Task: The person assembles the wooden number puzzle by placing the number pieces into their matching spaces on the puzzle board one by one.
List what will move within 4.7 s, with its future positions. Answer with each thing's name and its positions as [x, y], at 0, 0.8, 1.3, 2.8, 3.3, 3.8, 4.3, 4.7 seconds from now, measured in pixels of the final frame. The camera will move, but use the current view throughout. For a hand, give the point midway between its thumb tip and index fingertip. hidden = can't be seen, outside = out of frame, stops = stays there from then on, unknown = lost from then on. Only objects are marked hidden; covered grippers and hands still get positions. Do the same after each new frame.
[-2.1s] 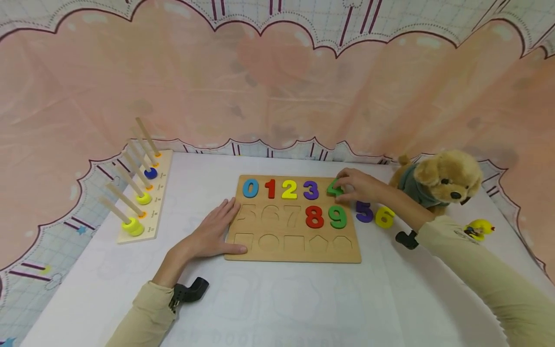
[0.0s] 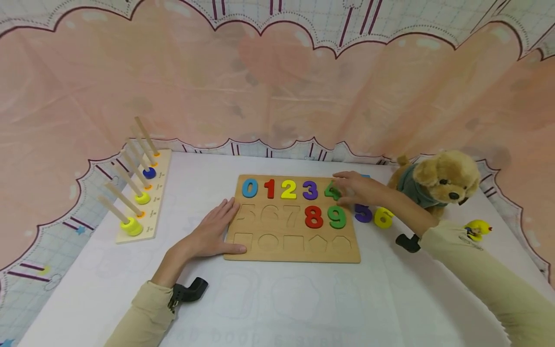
yellow number 6 piece: [383, 218] [383, 218] [383, 218] [382, 220] [382, 219] [373, 214] [353, 216] [315, 218]
right hand: [329, 193] [352, 188] [367, 214] [366, 222] [369, 222] [366, 226] [345, 229] [307, 232]

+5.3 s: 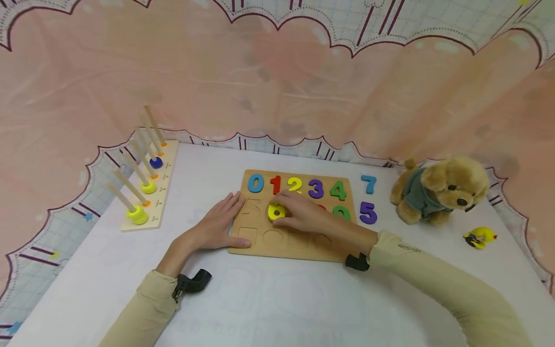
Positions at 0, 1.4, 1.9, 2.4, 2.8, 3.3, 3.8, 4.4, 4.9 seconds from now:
right hand: [264, 215] [277, 201] [299, 193] [321, 180] [340, 171] [359, 170] [355, 175] [358, 181] [361, 183]

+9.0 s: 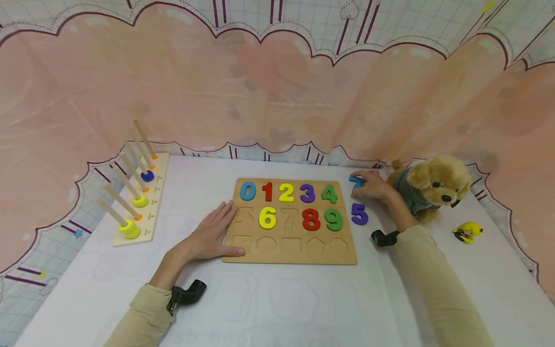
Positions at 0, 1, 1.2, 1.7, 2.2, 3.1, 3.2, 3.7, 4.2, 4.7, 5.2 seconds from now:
blue number 7 piece: [357, 181] [307, 195] [297, 206] [290, 216] stops
right hand: [346, 184] [296, 197] [286, 209] [277, 219] [277, 219] [276, 220] [276, 220] [277, 217] [331, 221] [353, 222] [353, 219]

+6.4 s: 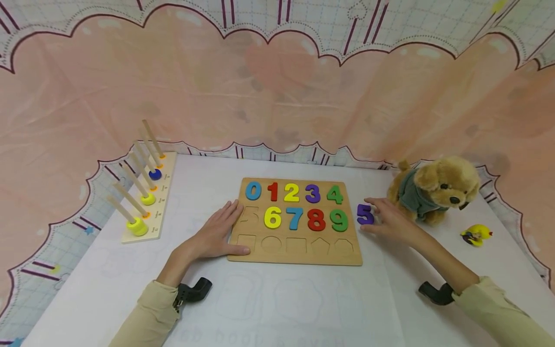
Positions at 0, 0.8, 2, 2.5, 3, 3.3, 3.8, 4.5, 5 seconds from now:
purple number 5 piece: [365, 214] [365, 214] [365, 214] [365, 214] [365, 215] [364, 215] [364, 215] [365, 212] [336, 206]
right hand: [356, 214] [353, 214] [353, 213] [353, 213] [352, 215] [352, 215] [352, 216] [352, 213] [324, 208]

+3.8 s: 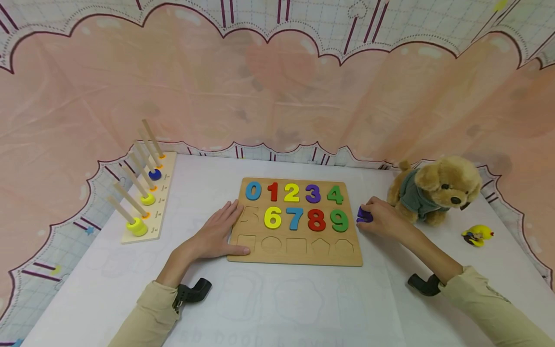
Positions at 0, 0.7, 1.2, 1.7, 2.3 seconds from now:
purple number 5 piece: [364, 215] [365, 212] [337, 206] [296, 204] [252, 214]
right hand: [352, 216] [352, 213] [324, 208] [283, 208] [241, 218]

